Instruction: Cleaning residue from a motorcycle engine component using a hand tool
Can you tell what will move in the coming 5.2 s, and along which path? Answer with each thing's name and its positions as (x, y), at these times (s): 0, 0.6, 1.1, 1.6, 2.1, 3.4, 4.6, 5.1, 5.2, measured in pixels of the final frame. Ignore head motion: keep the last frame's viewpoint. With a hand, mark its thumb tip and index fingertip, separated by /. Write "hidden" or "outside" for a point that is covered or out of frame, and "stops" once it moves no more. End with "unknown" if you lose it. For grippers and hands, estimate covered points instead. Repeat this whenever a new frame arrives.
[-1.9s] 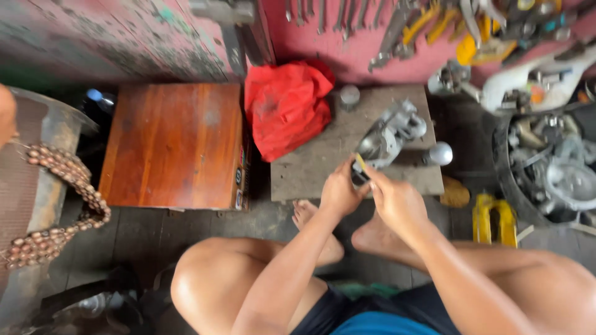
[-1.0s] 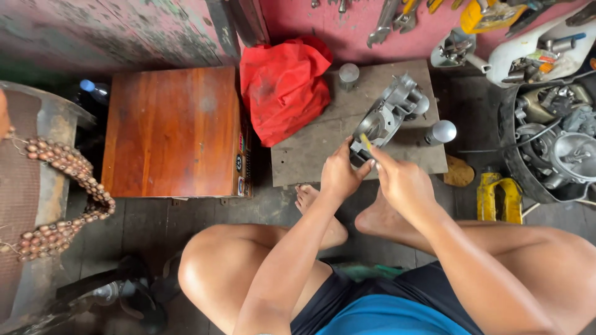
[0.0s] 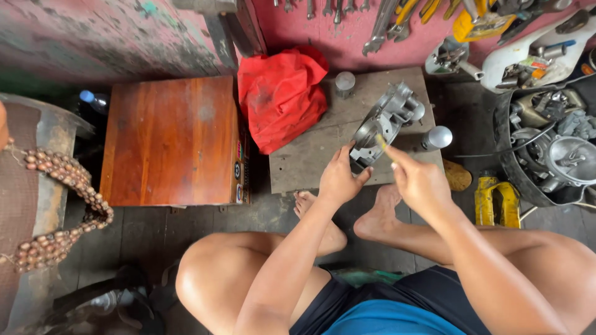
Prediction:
small yellow-handled brush: (383, 143) (380, 154) (381, 155) (403, 132) (399, 123) (402, 143) (392, 124) (398, 127) (396, 136)
left hand: (371, 171)/(354, 143) (373, 171)/(355, 144) (371, 170)/(354, 144) (365, 168)/(360, 144) (364, 168)/(362, 149) stops
right hand: (392, 172)/(381, 154) (398, 175)/(382, 155) (400, 177)/(386, 158) (415, 153)/(402, 138) (418, 130)/(402, 126) (413, 159)/(398, 145) (403, 153)/(393, 134) (407, 156)/(397, 136) (407, 161)/(395, 142)

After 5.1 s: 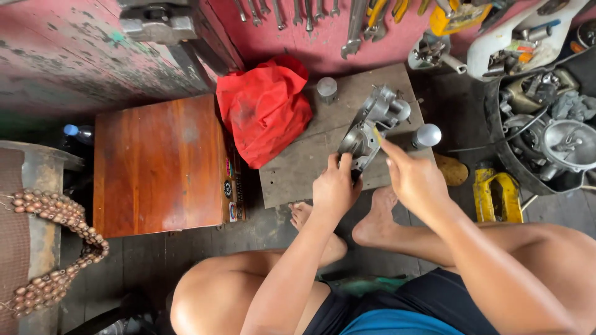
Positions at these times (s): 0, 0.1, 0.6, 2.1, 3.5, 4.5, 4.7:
small yellow-handled brush: (378, 136) (377, 146) (369, 131) (374, 127) (359, 117) (380, 135) (378, 135)
right hand: (391, 165)/(378, 145) (391, 171)/(377, 151) (387, 160)/(372, 142) (387, 156)/(374, 138) (383, 135)/(367, 125) (399, 162)/(385, 148) (399, 161)/(381, 145)

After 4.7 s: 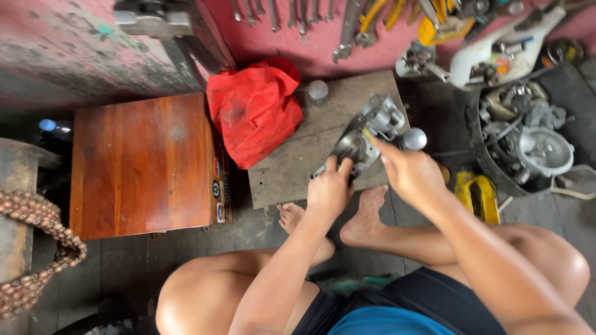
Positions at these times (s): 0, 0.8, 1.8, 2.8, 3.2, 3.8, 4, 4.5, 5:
silver metal engine casing: (367, 137) (367, 132) (356, 134) (354, 132) stops
small yellow-handled brush: (369, 136) (367, 146) (343, 169) (343, 171) (354, 156) (344, 160) (341, 161) (343, 157) (339, 167)
left hand: (349, 188)/(346, 170) (345, 184)/(341, 166) (344, 185)/(328, 157) (352, 183)/(332, 158) (353, 183)/(331, 155) stops
right hand: (388, 161)/(372, 146) (384, 172)/(366, 152) (361, 191)/(349, 174) (360, 191)/(348, 174) (365, 187)/(351, 164) (364, 186)/(348, 166) (361, 185)/(345, 167) (355, 189)/(339, 166) (358, 188)/(343, 164)

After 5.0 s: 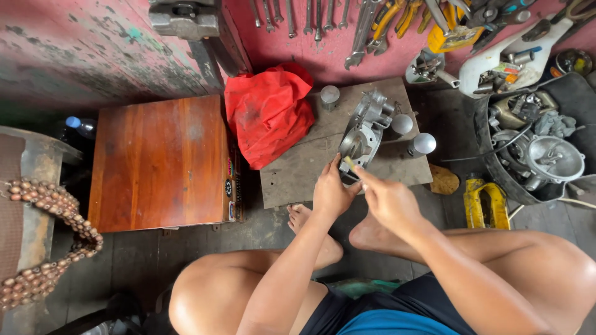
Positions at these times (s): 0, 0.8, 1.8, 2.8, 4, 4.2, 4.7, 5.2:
small yellow-handled brush: (351, 164) (358, 160) (371, 152) (361, 164) (367, 170) (381, 162) (372, 156) (372, 150)
right hand: (369, 185)/(355, 161) (379, 184)/(363, 167) (377, 183)/(363, 162) (372, 187)/(363, 169) (378, 194)/(370, 178) (387, 187)/(379, 169) (383, 182)/(376, 163) (381, 181)/(368, 162)

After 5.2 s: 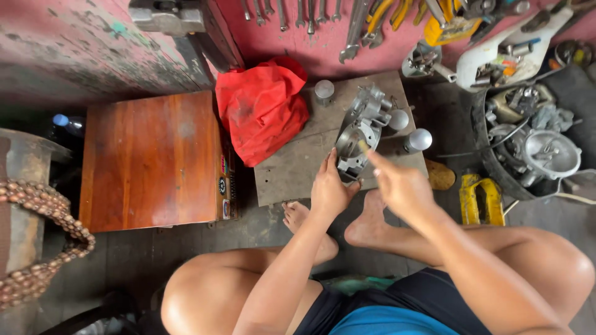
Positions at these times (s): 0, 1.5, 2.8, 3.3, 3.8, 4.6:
small yellow-handled brush: (364, 147) (347, 158) (337, 157) (345, 169) (355, 158) (368, 150)
right hand: (375, 179)/(361, 159) (367, 186)/(352, 166) (362, 180)/(342, 164) (363, 194)/(348, 175) (374, 184)/(362, 166) (377, 180)/(362, 159)

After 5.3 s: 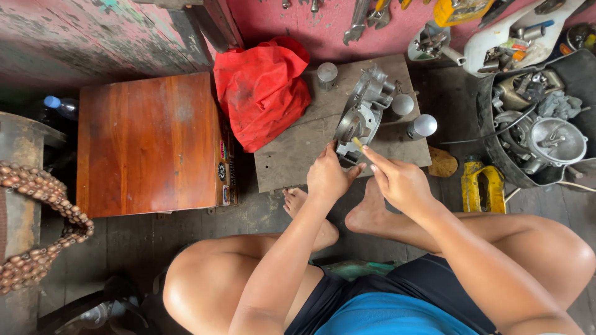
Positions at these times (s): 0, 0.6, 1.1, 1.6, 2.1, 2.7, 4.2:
small yellow-handled brush: (359, 144) (350, 146) (357, 150) (358, 142) (358, 134) (376, 142) (394, 132)
left hand: (360, 169)/(334, 145) (353, 167)/(329, 145) (360, 167)/(332, 136) (362, 168)/(340, 140) (360, 169)/(338, 141) (363, 171)/(349, 141) (363, 161)/(349, 143)
right hand: (380, 169)/(364, 151) (372, 169)/(355, 152) (377, 169)/(361, 149) (380, 162)/(363, 140) (377, 160)/(362, 140) (393, 170)/(378, 149) (404, 161)/(394, 136)

